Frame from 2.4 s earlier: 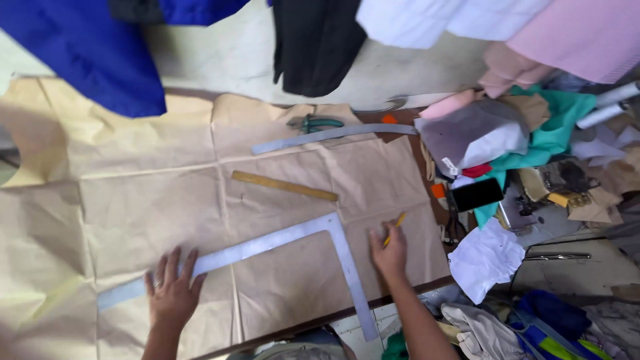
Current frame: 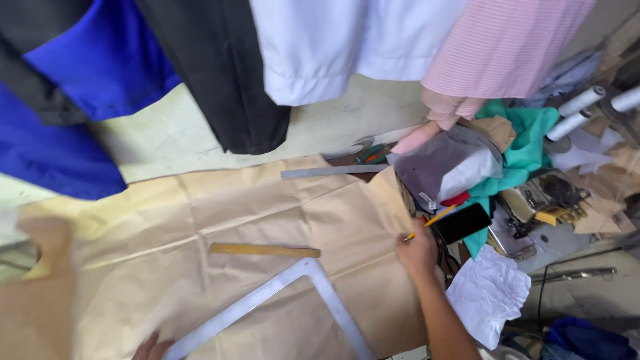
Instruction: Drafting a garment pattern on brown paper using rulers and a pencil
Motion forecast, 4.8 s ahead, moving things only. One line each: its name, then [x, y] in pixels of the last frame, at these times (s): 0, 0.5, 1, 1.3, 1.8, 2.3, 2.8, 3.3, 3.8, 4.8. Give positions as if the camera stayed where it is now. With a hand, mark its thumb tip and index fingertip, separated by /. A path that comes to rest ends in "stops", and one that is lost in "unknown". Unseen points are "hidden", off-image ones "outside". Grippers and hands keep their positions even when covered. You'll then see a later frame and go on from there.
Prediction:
metal L-square ruler: [250, 300] [279, 284] [255, 308] [227, 313] [223, 311] [218, 307] stops
yellow pencil: [430, 222] [385, 272] [375, 314] [342, 310] [313, 267] [307, 266] [315, 258] [314, 258] [315, 255] [86, 330]
large brown paper sheet: [200, 265] [210, 277] stops
left hand: [178, 352]/[174, 339] [206, 341]/[187, 320] outside outside [141, 342]/[92, 344] [119, 345]/[90, 344] [164, 328]/[93, 346] [165, 325]/[94, 347] [163, 325]/[92, 347] [146, 334]/[108, 338]
right hand: [404, 235]/[410, 222] [355, 291]/[369, 271] [341, 328]/[352, 310] [307, 335]/[326, 324] [294, 297]/[305, 275] [291, 292]/[298, 267] [293, 288]/[303, 266] [293, 288]/[302, 265] [291, 287]/[302, 265] [110, 317]/[107, 317]

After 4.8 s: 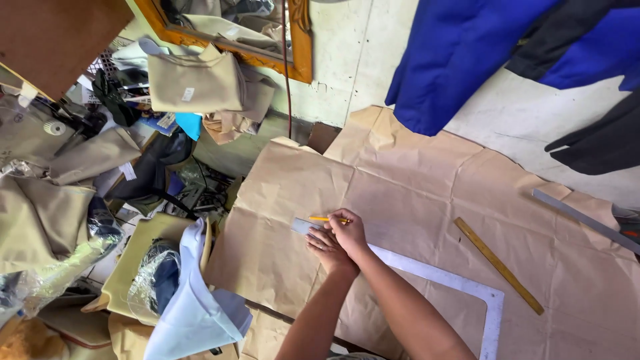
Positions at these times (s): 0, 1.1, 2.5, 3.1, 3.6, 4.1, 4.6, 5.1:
metal L-square ruler: [420, 268] [416, 270] [335, 273] [347, 257] [369, 263] [363, 266] [365, 274] [366, 274]
yellow pencil: [328, 219] [536, 275] outside outside outside [511, 349] [476, 349] [468, 347]
wooden straight ruler: hidden [491, 257] [576, 320] [570, 323] [625, 356] stops
left hand: [349, 248]/[324, 231] [385, 277]/[387, 250] [326, 250]/[309, 264] [344, 243]/[325, 241] [436, 287]/[439, 261] [434, 301]/[438, 265] [439, 308]/[439, 269] [440, 309]/[439, 270]
right hand: [347, 221]/[344, 219] [512, 288]/[518, 278] outside/[579, 353] outside outside [519, 351]/[512, 338] [465, 335]/[465, 328] [455, 331]/[456, 330]

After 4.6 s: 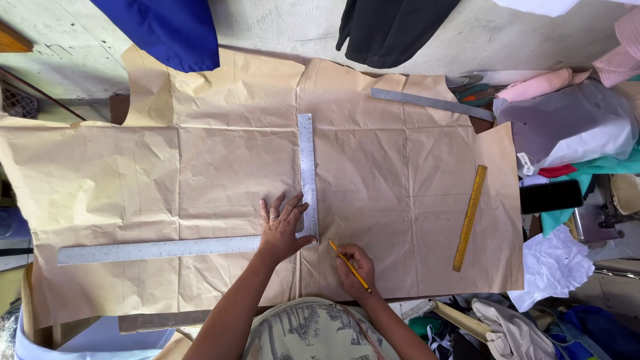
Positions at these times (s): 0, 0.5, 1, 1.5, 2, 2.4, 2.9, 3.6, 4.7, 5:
yellow pencil: [351, 267] [345, 267] [343, 262] [343, 263] [346, 264] [347, 265] [348, 264] [349, 265] [338, 276] [349, 212]
right hand: [340, 258]/[338, 253] [331, 259]/[332, 258] [330, 255]/[330, 251] [331, 255]/[331, 253] [334, 257]/[331, 256] [338, 257]/[332, 257] [339, 256]/[333, 257] [341, 256]/[332, 257] [332, 257]/[333, 261] [340, 203]/[338, 199]

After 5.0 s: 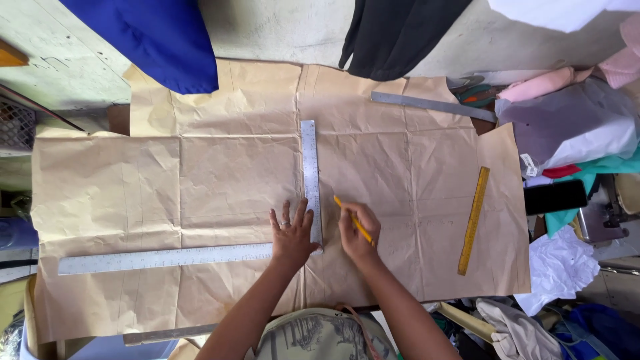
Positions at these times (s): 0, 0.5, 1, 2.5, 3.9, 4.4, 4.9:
metal L-square ruler: [232, 253] [233, 252] [234, 253] [38, 293] [69, 270] [134, 261] [79, 267]
yellow pencil: [354, 220] [343, 171] [346, 199] [245, 285] [274, 305] stops
left hand: [319, 248]/[310, 213] [322, 249]/[311, 212] [321, 249]/[311, 210] [148, 266]/[132, 260] [148, 265]/[140, 231] [152, 262]/[145, 229] [153, 262]/[147, 230]
right hand: [345, 211]/[342, 207] [332, 164]/[330, 163] [342, 184]/[339, 179] [229, 282]/[228, 271] [260, 302]/[268, 286] stops

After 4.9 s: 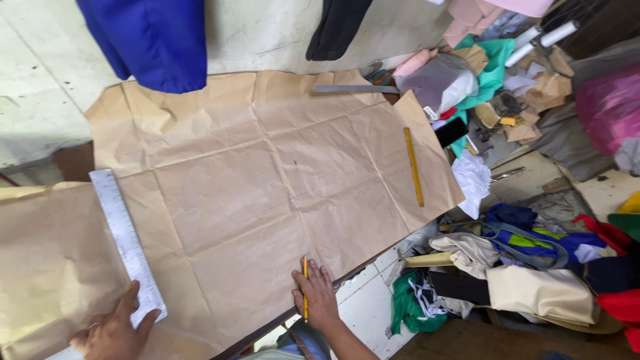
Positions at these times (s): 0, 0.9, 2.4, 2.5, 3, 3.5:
metal L-square ruler: [68, 355] outside outside stops
yellow pencil: [305, 289] [290, 302] [183, 327] [181, 327] [185, 319] [165, 239]
left hand: [159, 312]/[136, 283] [149, 316]/[127, 289] stops
right hand: [294, 290]/[294, 273] [279, 302]/[274, 281] [178, 335]/[169, 325] [177, 334]/[167, 326] [176, 321]/[170, 320] [154, 240]/[150, 235]

